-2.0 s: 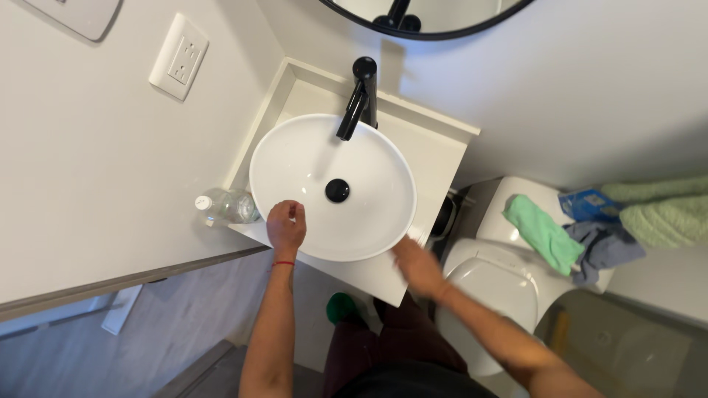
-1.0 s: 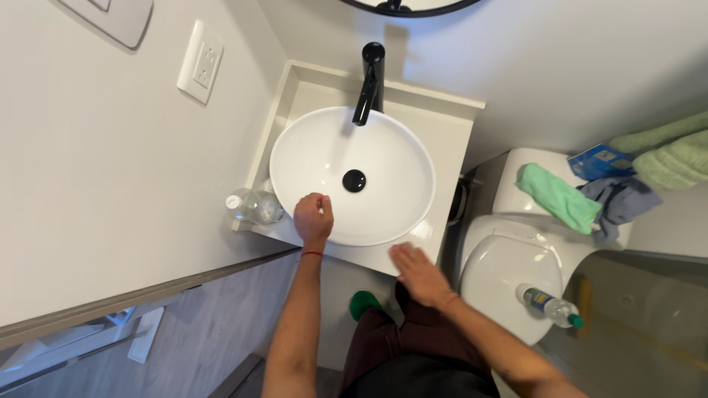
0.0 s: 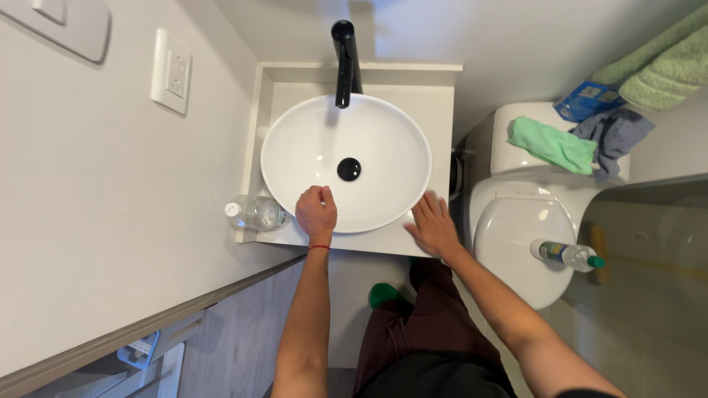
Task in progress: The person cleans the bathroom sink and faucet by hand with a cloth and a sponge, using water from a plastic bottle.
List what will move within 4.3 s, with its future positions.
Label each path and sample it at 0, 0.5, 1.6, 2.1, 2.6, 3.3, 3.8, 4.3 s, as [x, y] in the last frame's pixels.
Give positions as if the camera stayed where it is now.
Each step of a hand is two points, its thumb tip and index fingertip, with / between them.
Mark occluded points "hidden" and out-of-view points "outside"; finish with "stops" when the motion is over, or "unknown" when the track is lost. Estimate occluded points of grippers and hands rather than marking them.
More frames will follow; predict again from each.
left hand: [326, 188]/[325, 197] [327, 188]/[326, 196] [324, 186]/[322, 193] [329, 195]/[328, 202] [325, 198]/[324, 203] [270, 232]/[253, 225] [256, 225]/[214, 206] [259, 221]/[211, 201]
right hand: [406, 225]/[413, 196] [424, 223]/[427, 193] [420, 111]/[402, 94] [398, 145]/[390, 133] [405, 154]/[399, 145] [352, 246]/[344, 230] [396, 172]/[402, 159] [403, 175]/[418, 161]

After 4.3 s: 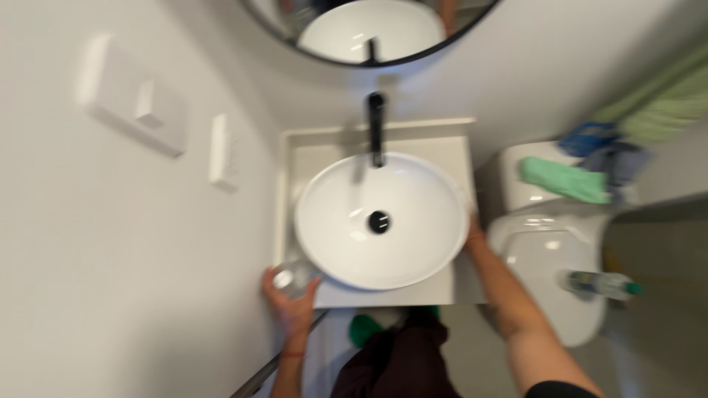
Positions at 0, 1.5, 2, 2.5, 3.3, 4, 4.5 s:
clear plastic bottle with white cap: [292, 277] [601, 223] [598, 258] [572, 243] stops
thin beige sponge: hidden [599, 295] [643, 352] [623, 276] [361, 279] [350, 230] [358, 199]
left hand: [315, 282]/[265, 269] [635, 235]/[642, 201] [614, 266]/[631, 243] [583, 241]/[586, 212] [339, 312]/[331, 304] [356, 241]/[352, 230] [358, 200]/[356, 192]
right hand: [440, 213]/[450, 198] [612, 299]/[602, 285] [671, 363]/[655, 347] [650, 284]/[630, 267] [371, 290]/[361, 276] [365, 231]/[356, 226] [368, 194]/[366, 187]

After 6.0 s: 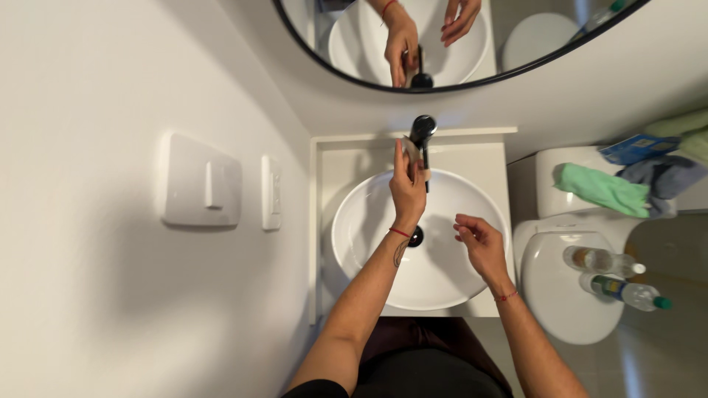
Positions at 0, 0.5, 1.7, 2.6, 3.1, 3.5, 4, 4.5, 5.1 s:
thin beige sponge: [412, 154] [413, 147] [400, 154] [409, 148] [420, 161] [422, 190] [437, 119] [418, 153] [421, 148]
left hand: [418, 165]/[398, 141] [411, 143]/[421, 133] [399, 159]/[406, 159] [428, 145]/[416, 160] [445, 162]/[426, 162] [416, 183]/[423, 187] [441, 132]/[435, 108] [435, 175]/[419, 147] [434, 166]/[410, 135]
right hand: [461, 228]/[456, 217] [491, 231]/[481, 227] [521, 249]/[512, 244] [509, 241]/[500, 237] [506, 244]/[494, 242] [503, 251]/[493, 248] [512, 245]/[501, 242] [477, 227]/[468, 220] [475, 232]/[505, 201]

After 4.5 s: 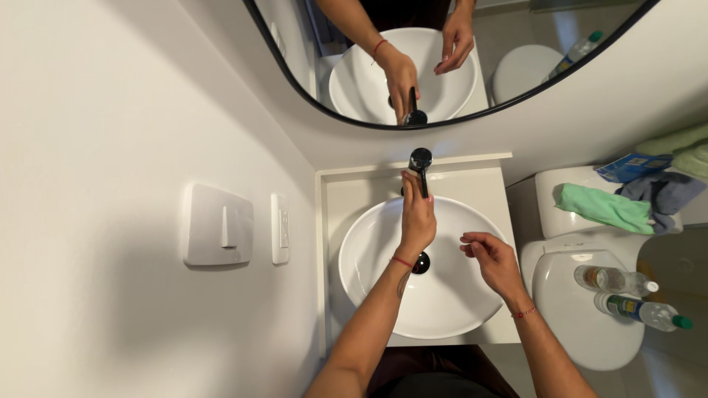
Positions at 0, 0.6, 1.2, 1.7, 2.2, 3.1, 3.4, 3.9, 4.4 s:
thin beige sponge: [412, 177] [414, 172] [404, 183] [387, 194] [372, 191] [348, 186] [343, 187] [369, 200] [366, 208]
left hand: [430, 196]/[412, 171] [428, 188]/[403, 161] [415, 187]/[413, 176] [382, 200]/[391, 194] [388, 196]/[397, 187] [369, 211]/[348, 185] [367, 209]/[342, 198] [360, 227]/[371, 206] [368, 226]/[371, 205]
right hand: [474, 244]/[464, 237] [474, 249]/[499, 217] [478, 251]/[495, 215] [481, 253]/[494, 217] [483, 251]/[496, 216] [488, 250]/[500, 218] [490, 249]/[503, 216] [492, 246]/[505, 215] [493, 244]/[503, 215]

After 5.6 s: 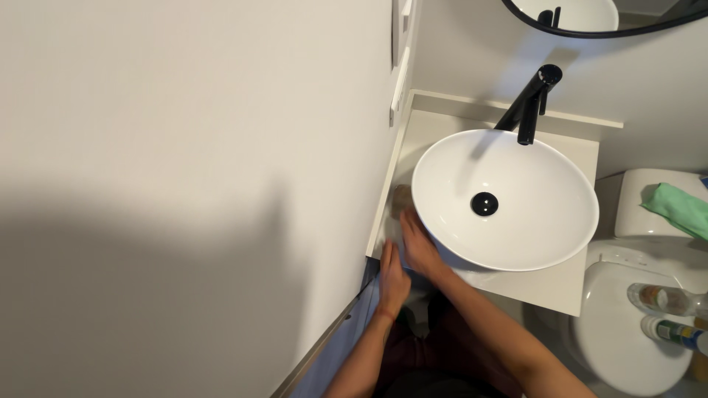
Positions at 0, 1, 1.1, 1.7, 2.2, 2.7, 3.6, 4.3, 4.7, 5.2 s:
thin beige sponge: [403, 202] [386, 222] [399, 234] hidden hidden hidden hidden [506, 215] [518, 140] [531, 166]
left hand: [400, 270]/[396, 244] [391, 254]/[384, 232] [396, 254]/[390, 233] [407, 261]/[402, 241] [408, 260]/[406, 241] [413, 251]/[410, 231] [389, 251]/[386, 235] [426, 216]/[426, 203] [479, 185]/[480, 182] [486, 169]/[489, 169]
right hand: [403, 239]/[403, 212] [379, 244]/[379, 219] [396, 262]/[394, 238] [395, 273]/[410, 248] [492, 288]/[520, 264] [383, 269]/[389, 244] [391, 280]/[387, 265] [525, 210]/[513, 203] [529, 126]/[518, 116] [540, 158]/[535, 154]

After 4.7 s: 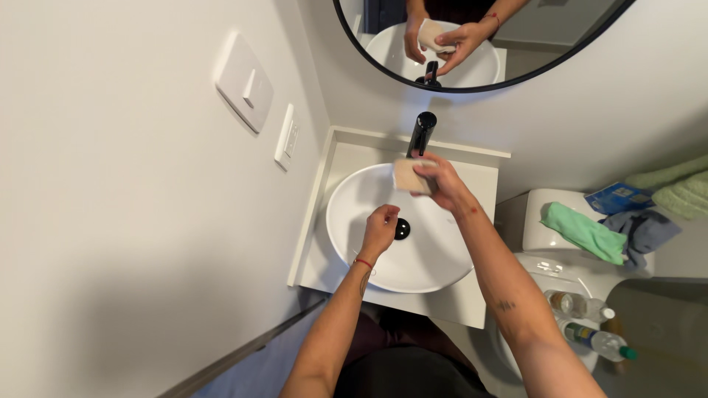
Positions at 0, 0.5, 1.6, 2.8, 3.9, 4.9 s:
thin beige sponge: [413, 176] [437, 194] [408, 190] [422, 195] hidden [351, 234]
left hand: [395, 214]/[397, 210] [408, 196]/[413, 195] [385, 205]/[390, 197] [409, 189]/[408, 189] [424, 179]/[425, 190] [406, 210]/[413, 201]
right hand: [418, 164]/[412, 155] [442, 188]/[441, 183] [407, 181]/[401, 187] [414, 196]/[420, 194] [421, 245]/[424, 219] [358, 255]/[347, 239]

